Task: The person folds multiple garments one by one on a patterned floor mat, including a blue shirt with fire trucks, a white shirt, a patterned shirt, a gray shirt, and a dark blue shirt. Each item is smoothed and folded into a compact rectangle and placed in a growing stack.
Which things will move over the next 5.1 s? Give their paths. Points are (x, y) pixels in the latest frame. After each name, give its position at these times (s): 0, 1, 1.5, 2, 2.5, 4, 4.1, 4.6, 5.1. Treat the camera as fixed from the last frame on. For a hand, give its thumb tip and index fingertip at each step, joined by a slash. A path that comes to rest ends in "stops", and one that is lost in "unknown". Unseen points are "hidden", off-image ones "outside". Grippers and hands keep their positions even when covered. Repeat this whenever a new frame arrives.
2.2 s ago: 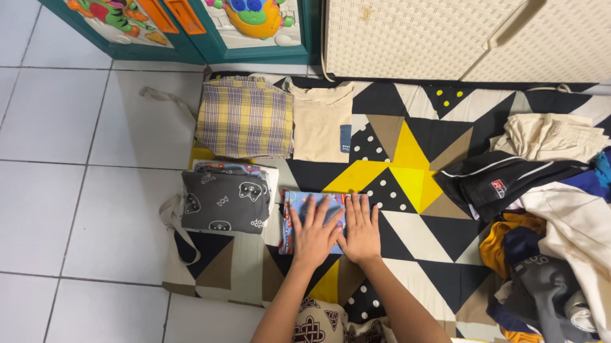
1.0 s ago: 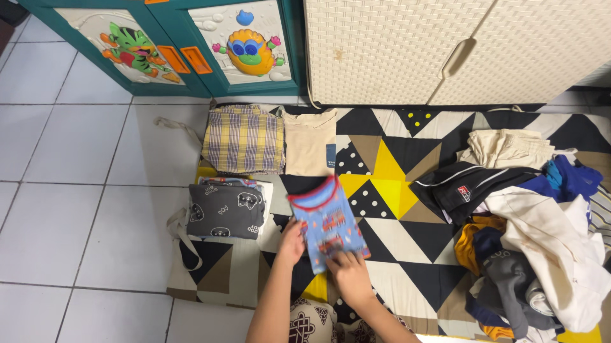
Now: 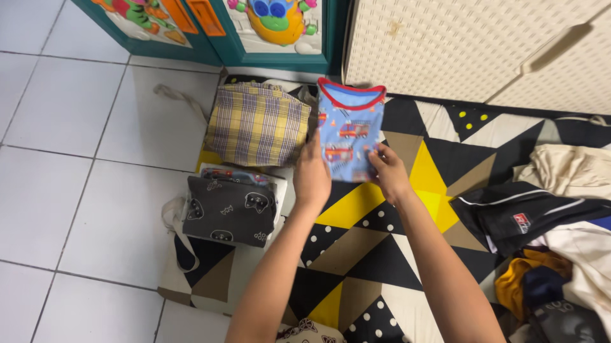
blue fire truck shirt: (348, 131) (361, 128) stops
white buttoned shirt: (587, 262) (587, 262) (578, 270) (456, 187) (360, 233) (429, 262) (435, 249) (428, 233) outside
left hand: (321, 161)/(315, 132) (428, 284)/(426, 255) (531, 319)/(526, 284) (461, 211)/(461, 205) (384, 200)/(391, 181) (428, 322)/(422, 255) outside/(411, 278) (381, 211)/(388, 202) outside
right hand: (369, 154)/(369, 145) (422, 259)/(429, 246) outside (582, 271)/(567, 265) (515, 285)/(501, 264) outside outside outside outside

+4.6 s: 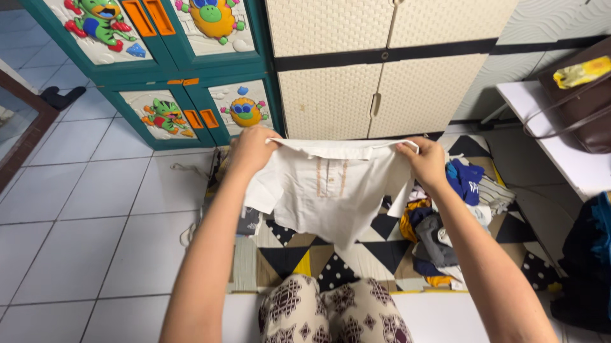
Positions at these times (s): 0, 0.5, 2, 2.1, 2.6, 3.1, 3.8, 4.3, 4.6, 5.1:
white buttoned shirt: (332, 189) (399, 139) (321, 206) (323, 210) (325, 205) (326, 211) (323, 208) (324, 212) stops
left hand: (276, 144)/(280, 143) (342, 99)/(351, 96) (277, 254)/(283, 252) (279, 255)/(282, 257) (274, 235)/(264, 223) (266, 250)/(265, 235) (298, 258)/(296, 234) (295, 248)/(295, 231) (293, 246)/(295, 230) (292, 246)/(291, 237)
right hand: (398, 148)/(399, 147) (462, 136)/(456, 131) (388, 240)/(386, 239) (390, 244)/(388, 243) (380, 221)/(390, 212) (394, 228)/(399, 219) (313, 248)/(308, 229) (322, 238)/(321, 238) (304, 241)/(304, 238) (321, 265)/(329, 266)

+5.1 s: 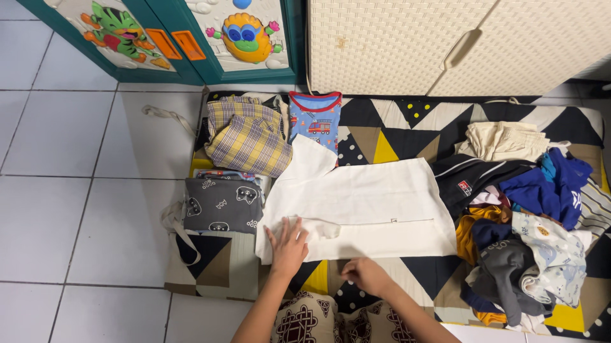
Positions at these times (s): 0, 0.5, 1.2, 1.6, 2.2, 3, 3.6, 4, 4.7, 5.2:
white buttoned shirt: (353, 211) (351, 210) (353, 211) (353, 213) (355, 232) stops
left hand: (305, 244)/(304, 232) (315, 248)/(313, 237) (303, 178)/(292, 162) (293, 178)/(290, 174) (301, 230)/(286, 219) (291, 249)/(280, 244) (270, 203)/(271, 202) (334, 222)/(324, 201) (338, 232)/(342, 218) (367, 247)/(371, 235)
right hand: (340, 279)/(351, 280) (332, 245)/(329, 239) (379, 180)/(370, 158) (397, 177)/(399, 177) (432, 231)/(433, 222) (333, 231)/(342, 230) (437, 199)/(435, 195) (362, 214)/(366, 197) (408, 219)/(433, 203) (432, 218)/(443, 220)

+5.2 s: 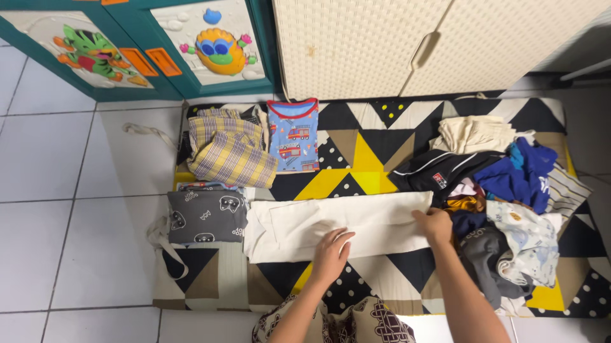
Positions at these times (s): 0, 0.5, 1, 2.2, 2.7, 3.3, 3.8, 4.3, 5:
white buttoned shirt: (341, 227) (315, 228) (318, 225) (340, 225) stops
left hand: (351, 244)/(354, 232) (359, 233)/(352, 220) (367, 227)/(362, 216) (371, 217)/(370, 216) (371, 214)/(369, 213) (371, 202)/(370, 199) (372, 212)/(372, 203) (366, 229)/(368, 218) (364, 227)/(369, 218)
right hand: (413, 211)/(424, 213) (390, 218)/(390, 209) (380, 219)/(387, 203) (375, 239)/(376, 232) (371, 231)/(375, 218) (382, 218)/(387, 213) (359, 232)/(361, 218) (416, 215)/(434, 201) (408, 210)/(444, 206)

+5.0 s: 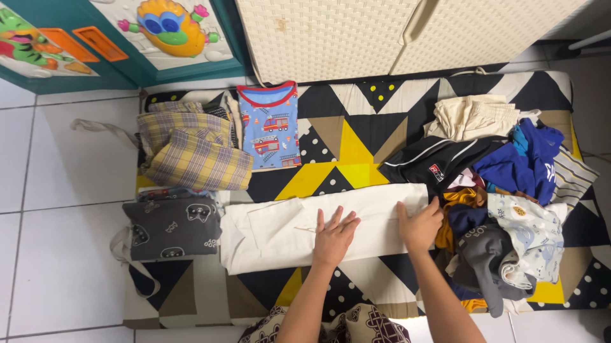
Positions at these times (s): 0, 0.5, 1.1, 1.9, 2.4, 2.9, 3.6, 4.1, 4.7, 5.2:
white buttoned shirt: (325, 229) (288, 236) (280, 231) (304, 231) (332, 224) (328, 223) (330, 225) (331, 228) (318, 227) (310, 228)
left hand: (353, 229)/(357, 219) (304, 220)/(320, 212) (251, 233)/(249, 222) (361, 221)/(362, 209) (358, 222)/(361, 209) (355, 216)/(352, 215) (358, 217)/(355, 217) (402, 216)/(405, 191) (387, 205)/(369, 187) (394, 208)/(382, 202)
right hand: (399, 207)/(437, 200) (326, 236)/(334, 207) (318, 234)/(338, 221) (409, 218)/(402, 214) (414, 215)/(409, 203) (414, 205)/(415, 203) (415, 204)/(413, 197) (412, 206)/(442, 193) (395, 223)/(392, 210) (382, 228)/(389, 224)

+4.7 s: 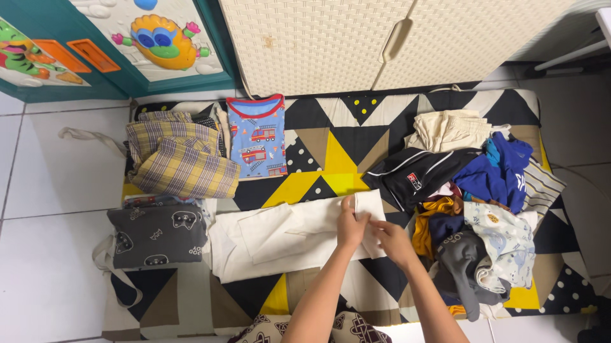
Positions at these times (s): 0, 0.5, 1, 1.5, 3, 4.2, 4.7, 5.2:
white buttoned shirt: (300, 235) (292, 235) (279, 233) (290, 235) (286, 241) (293, 221) (296, 178) (261, 130)
left hand: (368, 213)/(350, 195) (374, 217)/(362, 210) (280, 230)/(277, 209) (271, 237)/(266, 215) (244, 225)/(229, 215) (269, 236)/(254, 230) (252, 159)/(250, 133) (290, 195)/(282, 179)
right hand: (375, 231)/(373, 219) (362, 236)/(369, 233) (267, 300)/(255, 280) (291, 255)/(298, 235) (293, 213)/(286, 195) (317, 219)/(329, 212) (302, 215)/(302, 203) (283, 187)/(275, 178)

